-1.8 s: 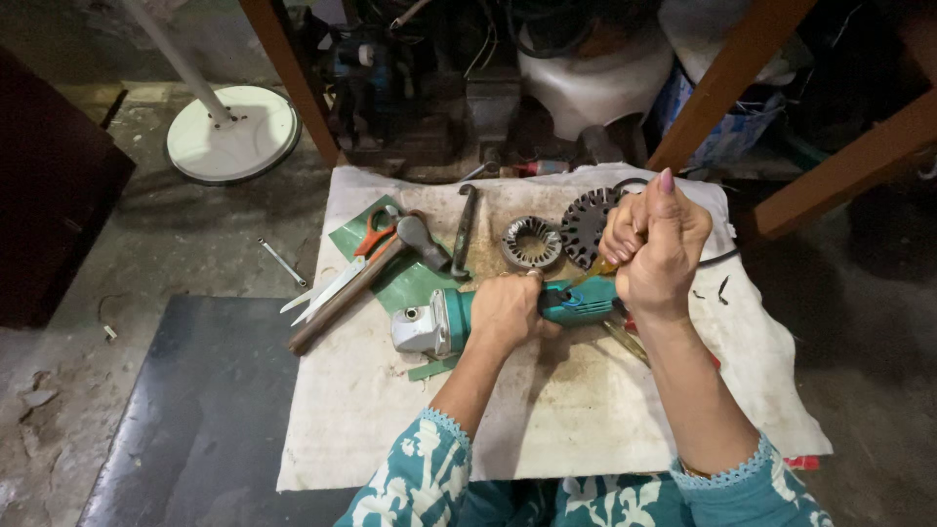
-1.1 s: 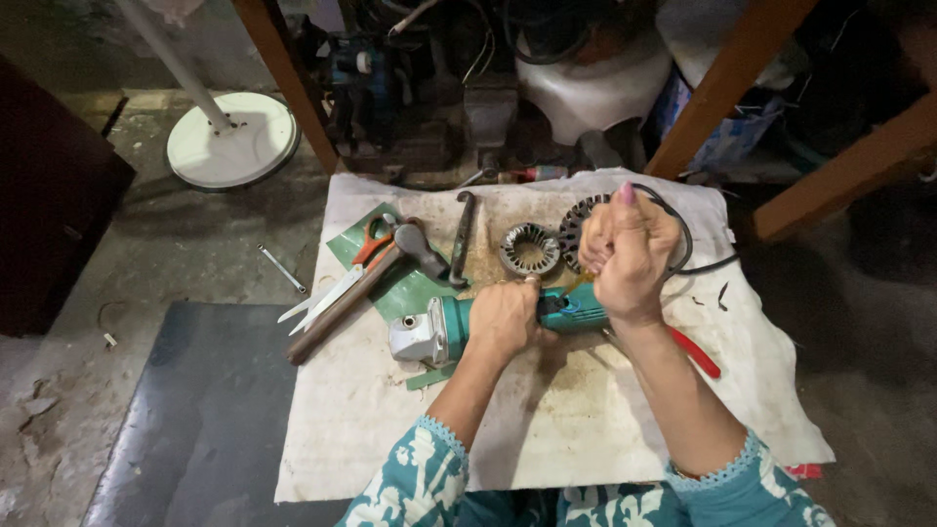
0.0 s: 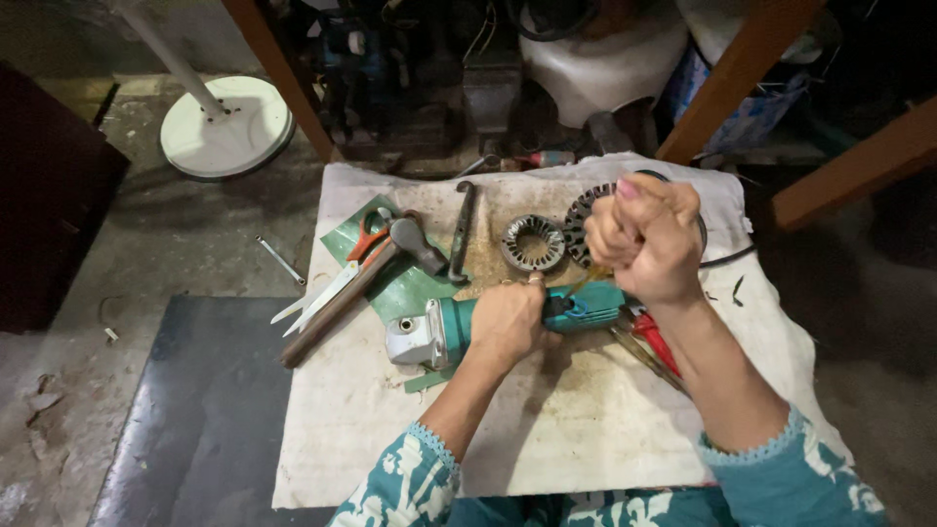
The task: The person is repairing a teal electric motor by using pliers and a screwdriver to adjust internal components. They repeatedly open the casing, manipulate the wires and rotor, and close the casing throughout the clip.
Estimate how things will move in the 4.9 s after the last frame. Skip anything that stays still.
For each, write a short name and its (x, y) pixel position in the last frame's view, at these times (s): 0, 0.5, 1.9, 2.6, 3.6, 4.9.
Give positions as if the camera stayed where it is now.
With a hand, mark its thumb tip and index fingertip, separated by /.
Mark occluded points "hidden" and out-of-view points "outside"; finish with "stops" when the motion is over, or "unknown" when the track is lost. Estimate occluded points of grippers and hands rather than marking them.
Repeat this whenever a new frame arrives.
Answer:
yellow-handled screwdriver: (603, 268) (626, 261) (576, 405) stops
red-handled pliers: (656, 338) (656, 338) (681, 355) (601, 308) (635, 314) (688, 307)
left hand: (555, 342)/(532, 283) (544, 341)/(535, 277) (540, 341)/(510, 296) (516, 307)/(513, 294) (531, 347)/(514, 292) (535, 349)/(511, 293)
right hand: (632, 189)/(639, 238) (592, 239)/(615, 258) (725, 356)/(697, 358) (597, 345)/(600, 300) (647, 351)/(643, 309) (703, 326)/(703, 311)

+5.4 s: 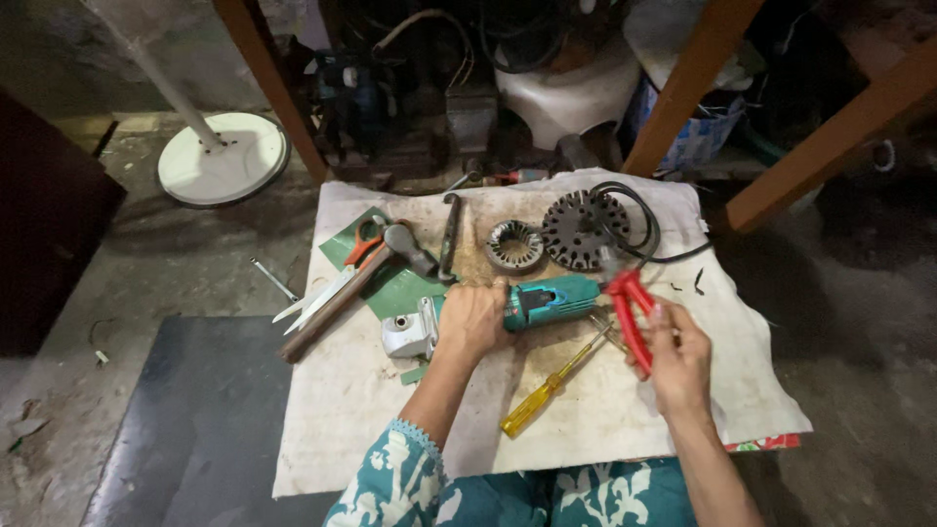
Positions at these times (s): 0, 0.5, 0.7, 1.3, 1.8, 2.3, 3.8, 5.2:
red-handled pliers: (632, 313) (636, 316) (663, 306) (630, 324) (658, 317) (669, 299) (630, 321) (678, 334)
left hand: (509, 326)/(497, 281) (507, 332)/(492, 287) (500, 312)/(497, 285) (524, 355)/(493, 295) (524, 354)/(492, 290) (522, 344)/(489, 293) (503, 340)/(489, 288) (507, 337)/(505, 303)
right hand: (659, 310)/(642, 299) (657, 312)/(642, 308) (687, 312)/(672, 305) (640, 328)/(633, 316) (665, 312)/(648, 309) (682, 308)/(670, 300) (627, 317)/(617, 307) (566, 338)/(534, 291)

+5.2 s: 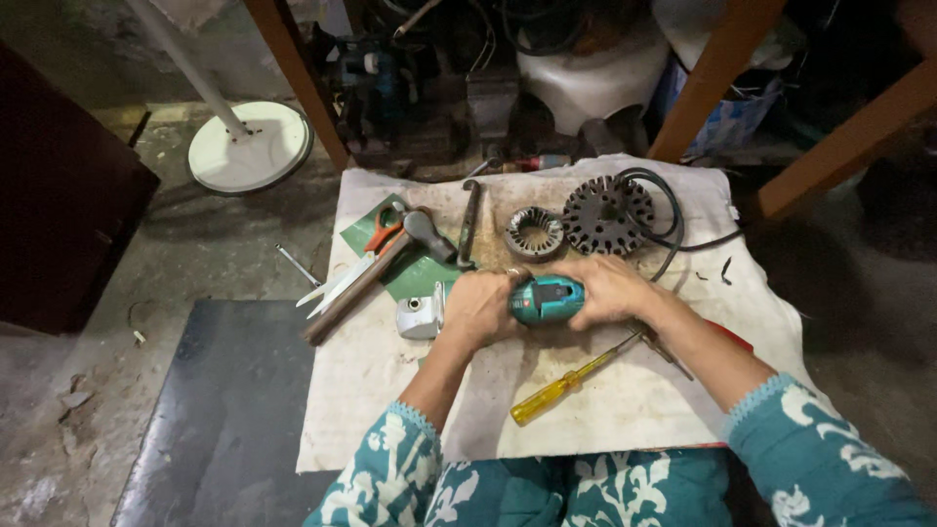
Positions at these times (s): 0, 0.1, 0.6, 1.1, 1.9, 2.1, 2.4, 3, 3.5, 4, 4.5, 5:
red-handled pliers: (714, 334) (714, 334) (714, 334) (714, 334) (714, 334) (714, 334) (714, 334) (714, 334) (714, 334) (689, 327) (722, 308) (649, 323)
left hand: (520, 325)/(518, 291) (522, 326)/(519, 287) (522, 330)/(524, 286) (520, 332)/(522, 282) (522, 328)/(523, 283) (524, 324)/(524, 285) (527, 333)/(519, 292) (529, 341)/(512, 295) (556, 333)/(531, 276) (552, 330)/(532, 275) (547, 326)/(531, 272) (545, 326)/(528, 274)
right hand: (580, 327)/(548, 279) (577, 325)/(547, 275) (602, 325)/(581, 282) (591, 327)/(578, 283) (578, 331)/(564, 283) (576, 332)/(560, 282) (574, 330)/(558, 281) (568, 326)/(546, 276) (589, 319)/(610, 248) (681, 344)/(691, 312) (745, 316)/(724, 296) (651, 335)/(652, 309)

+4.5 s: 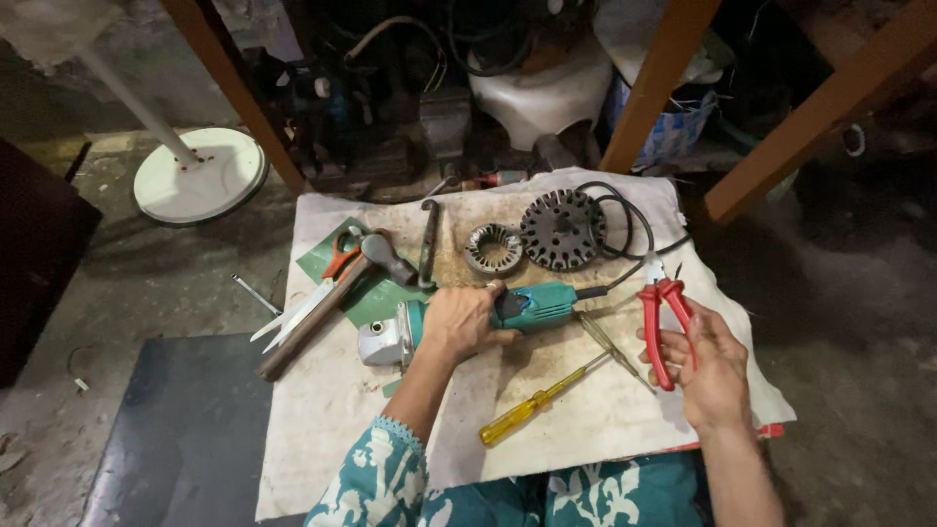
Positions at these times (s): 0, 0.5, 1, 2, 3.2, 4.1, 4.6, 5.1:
red-handled pliers: (666, 318) (601, 337) (641, 321) (655, 311) (604, 326) (596, 333) (639, 309) (595, 333)
left hand: (516, 343)/(497, 291) (514, 343)/(495, 292) (514, 342)/(491, 295) (512, 345)/(491, 301) (504, 348)/(477, 297) (509, 358)/(479, 308) (506, 353)/(478, 312) (484, 336)/(481, 293)
right hand: (699, 319)/(680, 302) (616, 344)/(615, 318) (668, 322)/(658, 302) (641, 331)/(674, 299) (615, 350)/(615, 306) (608, 353)/(614, 307) (635, 327)/(653, 294) (601, 353)/(608, 309)

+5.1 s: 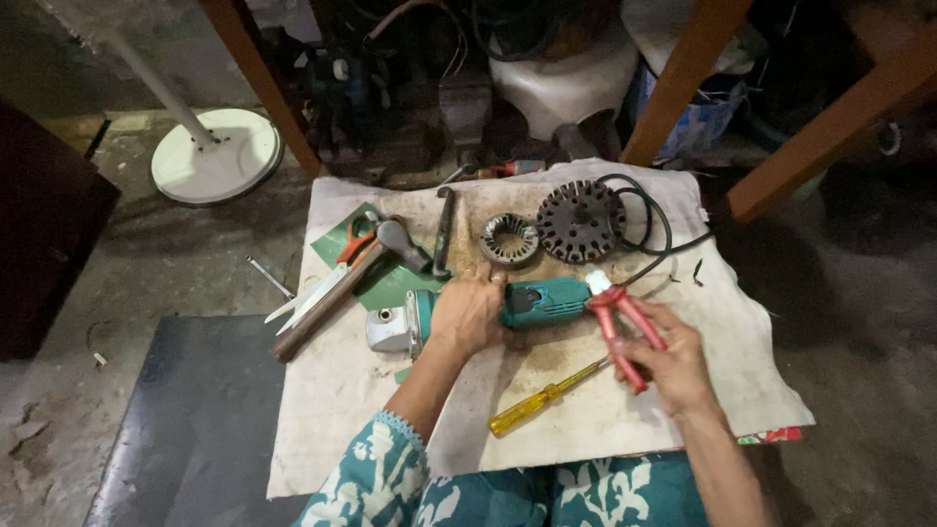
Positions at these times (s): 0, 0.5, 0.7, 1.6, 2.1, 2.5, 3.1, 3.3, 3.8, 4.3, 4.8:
red-handled pliers: (619, 325) (697, 308) (699, 309) (661, 318) (618, 342) (621, 336) (656, 317) (642, 328) (671, 322) (666, 329) (666, 329)
left hand: (499, 325)/(498, 281) (506, 345)/(487, 267) (498, 346)/(487, 280) (510, 374)/(501, 279) (514, 338)/(487, 277) (505, 328)/(486, 261) (504, 329)/(486, 272) (511, 333)/(485, 274) (503, 324)/(483, 276) (513, 327)/(485, 292) (502, 327)/(482, 296)
right hand: (618, 348)/(627, 304) (678, 327)/(710, 296) (678, 326)/(713, 296) (645, 351)/(671, 308) (609, 364)/(624, 316) (612, 359)/(627, 315) (636, 343)/(670, 304) (625, 351)/(655, 311) (642, 335)/(678, 284) (554, 320)/(549, 268) (542, 334)/(535, 278)

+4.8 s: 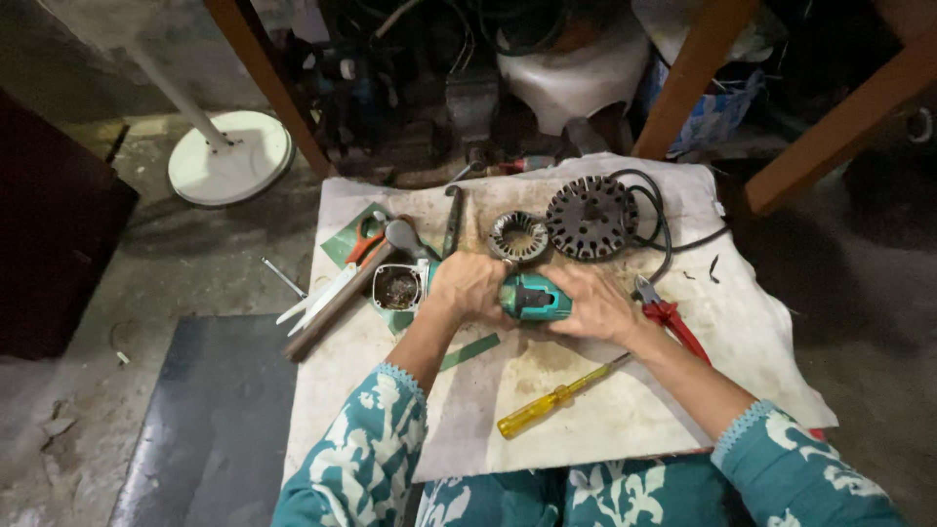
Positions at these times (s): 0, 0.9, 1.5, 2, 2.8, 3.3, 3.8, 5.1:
left hand: (505, 322)/(485, 292) (503, 323)/(488, 291) (507, 324)/(503, 281) (506, 330)/(507, 279) (531, 330)/(498, 285) (530, 334)/(508, 285) (521, 333)/(503, 287) (531, 330)/(521, 276)

